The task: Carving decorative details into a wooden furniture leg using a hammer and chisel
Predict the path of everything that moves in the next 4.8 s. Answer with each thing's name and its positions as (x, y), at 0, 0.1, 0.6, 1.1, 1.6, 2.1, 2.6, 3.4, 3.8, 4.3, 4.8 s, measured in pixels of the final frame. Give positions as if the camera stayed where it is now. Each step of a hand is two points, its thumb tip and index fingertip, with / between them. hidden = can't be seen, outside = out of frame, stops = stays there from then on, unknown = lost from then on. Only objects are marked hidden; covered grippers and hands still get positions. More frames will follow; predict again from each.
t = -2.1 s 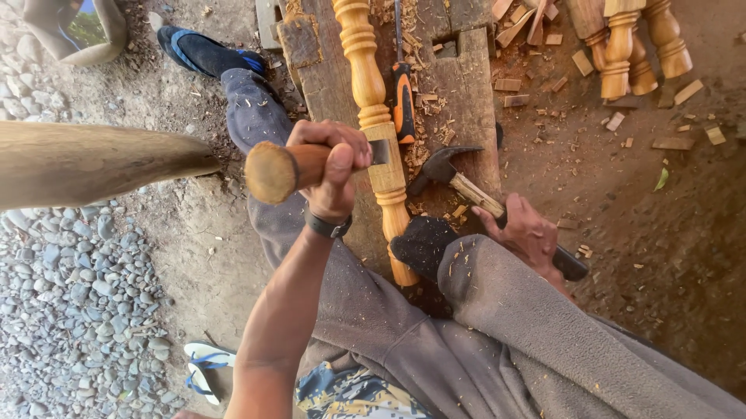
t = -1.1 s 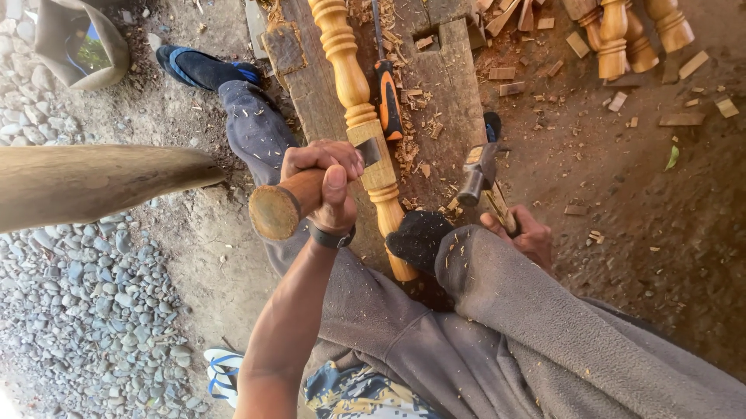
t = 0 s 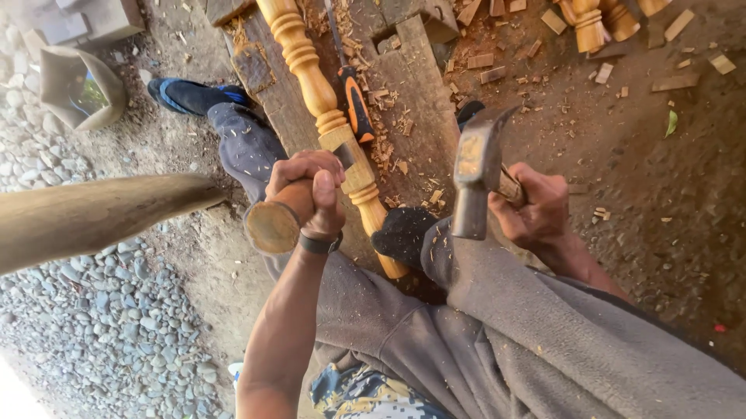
claw hammer with wooden handle and black grip: (501, 183) (501, 181) (472, 179) (463, 183) (414, 190) (425, 193) (416, 189) (453, 181) (453, 184) (452, 195) (433, 205)
wide chisel with wooden handle: (302, 196) (302, 195) (300, 187) (300, 191) (303, 176) (315, 172) (306, 168) (294, 163) (301, 194) (293, 215) hidden
left hand: (323, 173)/(321, 180) (323, 171)/(321, 179) (324, 164)/(319, 173) (325, 162)/(319, 173) (333, 157)/(320, 156) (344, 166)/(331, 130) (345, 156)/(334, 138) (317, 156)/(304, 142) (361, 156)/(332, 141) (421, 183)/(378, 104) (363, 174)/(361, 181)
right hand: (491, 191)/(509, 204) (488, 188)/(508, 200) (470, 180)/(490, 191) (455, 186)/(481, 195) (445, 156)/(457, 161) (465, 158)/(464, 162) (451, 167)/(459, 169) (502, 180)/(490, 178) (506, 184)/(493, 183) (504, 190)/(491, 189) (469, 171)/(486, 182)

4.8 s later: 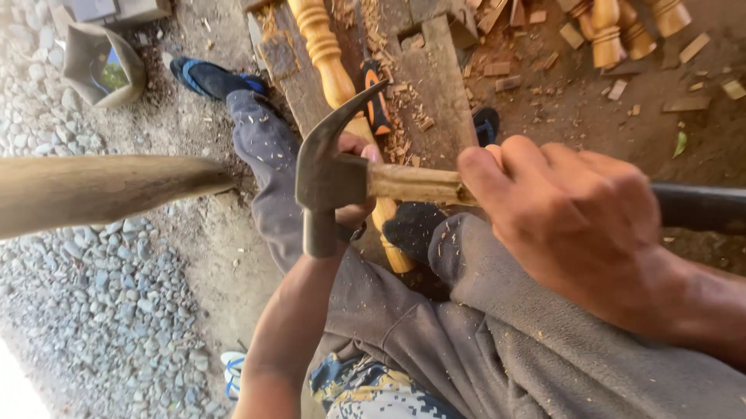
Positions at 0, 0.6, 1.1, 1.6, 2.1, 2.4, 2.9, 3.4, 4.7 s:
claw hammer with wooden handle and black grip: (449, 186) (453, 213) (709, 153) outside outside outside outside outside (596, 126)
wide chisel with wooden handle: hidden hidden (480, 230) (462, 168) (507, 156) (484, 160) (490, 167) (484, 155) (430, 123)
left hand: (377, 154)/(374, 161) (366, 174)/(393, 110) (499, 201)/(480, 200) (498, 198)/(447, 120) (533, 152)/(513, 120) (509, 170)/(489, 131) (517, 174)/(497, 137) (505, 158)/(485, 129) (467, 122)/(431, 100)
right hand: (489, 154)/(506, 166) (477, 188)/(502, 188) unknown

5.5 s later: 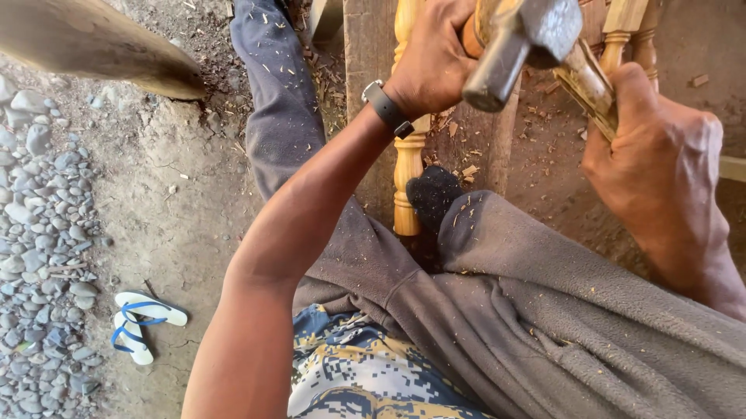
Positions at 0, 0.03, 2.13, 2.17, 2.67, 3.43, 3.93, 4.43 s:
claw hammer with wooden handle and black grip: (583, 81) (584, 85) (698, 78) (701, 78) (627, 79) (641, 83) hidden hidden
wide chisel with wooden handle: (476, 35) (477, 38) (462, 59) (465, 59) (472, 12) (486, 38) (485, 49) (471, 71)
left hand: (517, 68)/(522, 22) (516, 71)/(522, 27) (498, 97)/(503, 62) (503, 96)/(500, 69) (507, 16)/(491, 35) (521, 71)/(521, 38) (515, 86)/(513, 48) (503, 94)/(493, 77)

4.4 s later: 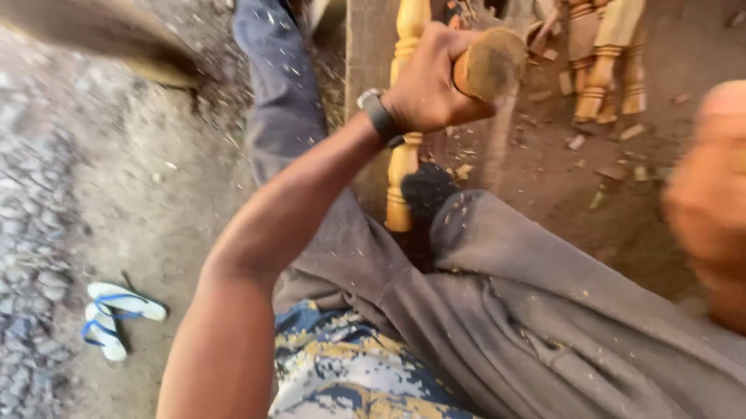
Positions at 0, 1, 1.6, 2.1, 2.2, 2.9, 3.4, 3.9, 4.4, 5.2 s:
claw hammer with wooden handle and black grip: hidden (560, 85) (608, 83) (625, 93) (604, 93) (605, 93) (627, 91) (681, 107) (654, 110) (631, 119)
wide chisel with wooden handle: (472, 72) (446, 40) (457, 145) (461, 80) (455, 72) (460, 88) stops
narrow chisel with orange and black handle: hidden outside outside outside outside outside outside (430, 24) (430, 14) (425, 32)
left hand: (503, 95)/(493, 78) (493, 84)/(477, 73) (472, 145)/(467, 139) (471, 144)/(485, 125) (469, 139)/(476, 126) (636, 299)/(726, 204) (619, 149)/(653, 107) (441, 86)/(446, 71) (420, 66)/(437, 49) (475, 35)/(458, 41)

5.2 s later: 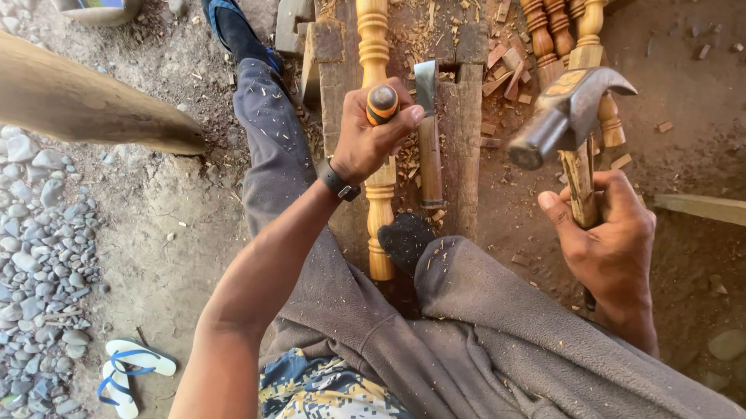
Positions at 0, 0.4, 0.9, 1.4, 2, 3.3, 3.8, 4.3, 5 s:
claw hammer with wooden handle and black grip: (579, 180) (583, 180) (498, 152) (500, 135) (536, 135) (561, 159) (555, 143) (510, 159) (562, 143)
narrow chisel with orange and black handle: (381, 113) (396, 117) (410, 137) (398, 136) (407, 141) (422, 132) (411, 128) (410, 148) (351, 99)
left hand: (421, 117)/(409, 121) (438, 127)/(422, 135) (450, 148)/(434, 150) (440, 145)/(435, 147) (445, 154)/(437, 152) (461, 132)/(446, 136) (447, 138)/(436, 136) (453, 148)/(440, 147) (367, 66)/(365, 88)
right hand: (546, 199)/(571, 200) (551, 204)/(574, 204) (510, 197)/(526, 172) (539, 182)/(545, 165) (548, 185)/(566, 182) (539, 205)/(562, 215) (598, 172)/(599, 198) (593, 163)/(576, 155) (534, 196)/(555, 205)

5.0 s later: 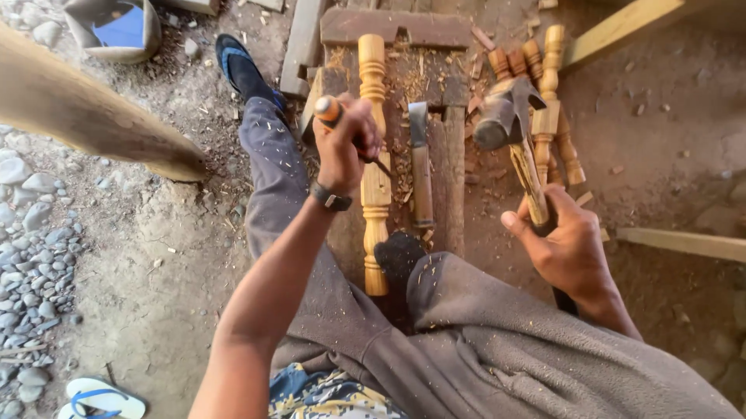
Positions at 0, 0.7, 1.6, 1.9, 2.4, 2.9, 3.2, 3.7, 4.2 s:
claw hammer with wooden handle and black grip: (528, 175) (508, 180) (508, 179) (512, 179) (512, 178) (538, 173) (653, 212) (517, 179) (515, 185)
narrow chisel with orange and black handle: (352, 135) (377, 158) (381, 154) (415, 158) (392, 165) (406, 180) (405, 171) (405, 136) (412, 138)
left hand: (369, 109)/(365, 127) (414, 155)/(396, 174) (416, 158)/(399, 167) (447, 161)/(434, 165) (426, 173)/(408, 179) (433, 184)/(416, 190) (438, 179)/(422, 184) (436, 147)/(424, 153) (447, 146)/(429, 153)
right hand: (508, 219)/(526, 226) (500, 222)/(511, 224) (499, 227)/(512, 225) (500, 226)/(515, 225) (500, 226)/(518, 229) (544, 211)/(560, 217) (608, 210)/(622, 213) (516, 220)/(528, 223) (514, 221)/(527, 224)

